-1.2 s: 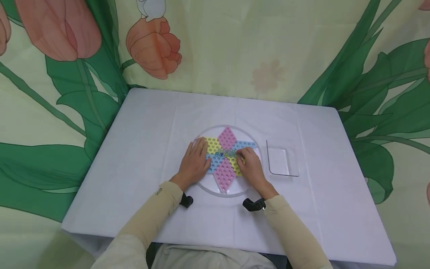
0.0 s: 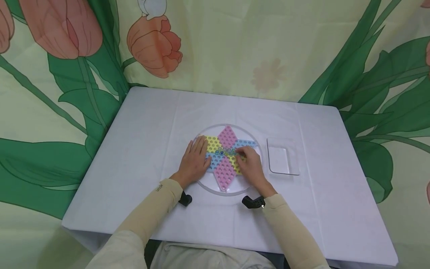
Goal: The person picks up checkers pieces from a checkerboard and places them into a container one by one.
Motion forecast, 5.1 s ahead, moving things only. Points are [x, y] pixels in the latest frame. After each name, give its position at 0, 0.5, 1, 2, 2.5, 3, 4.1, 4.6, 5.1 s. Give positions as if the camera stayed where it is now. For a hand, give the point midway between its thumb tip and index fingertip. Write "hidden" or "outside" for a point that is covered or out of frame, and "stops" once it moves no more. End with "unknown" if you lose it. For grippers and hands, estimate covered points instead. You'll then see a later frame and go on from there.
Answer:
glass checkers marble: [236, 152] [248, 148] [269, 140] [280, 147] [274, 152] hidden hidden hidden hidden
right hand: [238, 154] [250, 150] [273, 141] [285, 147] [280, 155] [279, 156] [272, 139] [264, 141] [251, 143]

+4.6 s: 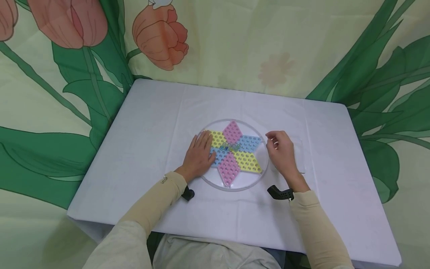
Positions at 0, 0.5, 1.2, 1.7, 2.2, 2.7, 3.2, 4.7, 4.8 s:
green glass checkers marble: [239, 146] [239, 146] [239, 146] [239, 144] [238, 145] [238, 144] [243, 141] [279, 136] [281, 136]
right hand: [271, 138] [257, 140] [242, 143] [240, 145] [240, 145] [241, 144] [246, 142] [283, 136] [286, 137]

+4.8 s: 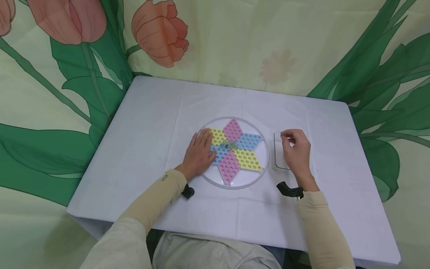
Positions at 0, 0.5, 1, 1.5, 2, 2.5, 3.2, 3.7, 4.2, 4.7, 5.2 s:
green glass checkers marble: [282, 134] [282, 141] [276, 146] [275, 148] hidden hidden hidden [279, 162] stops
right hand: [286, 135] [288, 141] [282, 147] [281, 150] [281, 150] [282, 139] [264, 136] [247, 145] [242, 147] [239, 148] [238, 148]

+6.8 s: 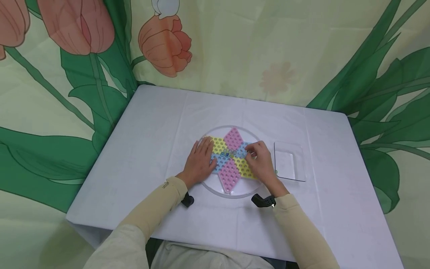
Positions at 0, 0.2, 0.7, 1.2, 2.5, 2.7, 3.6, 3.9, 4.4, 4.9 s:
glass checkers marble: [246, 149] [249, 147] [258, 144] [267, 144] [279, 150] [278, 151] [276, 156] hidden hidden hidden
right hand: [250, 152] [253, 150] [262, 147] [271, 146] [283, 152] [282, 153] [281, 158] [282, 155] [281, 147] [272, 142]

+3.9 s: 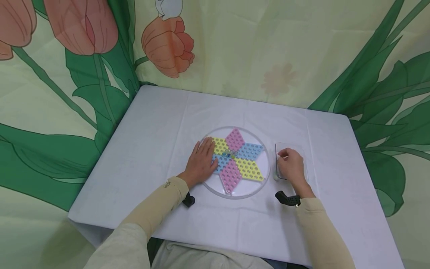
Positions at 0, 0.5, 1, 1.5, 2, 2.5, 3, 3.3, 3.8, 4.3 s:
right hand: [283, 156] [283, 148] [274, 143] [264, 146] [258, 148] [248, 150] [241, 152] stops

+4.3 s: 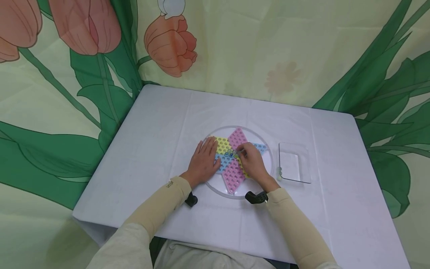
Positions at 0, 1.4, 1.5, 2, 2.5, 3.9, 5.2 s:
glass checkers marble: [237, 152] [246, 144] [246, 144] [253, 142] [264, 142] [282, 153] [281, 156]
right hand: [241, 152] [249, 146] [250, 146] [257, 143] [268, 144] [286, 154] [284, 159]

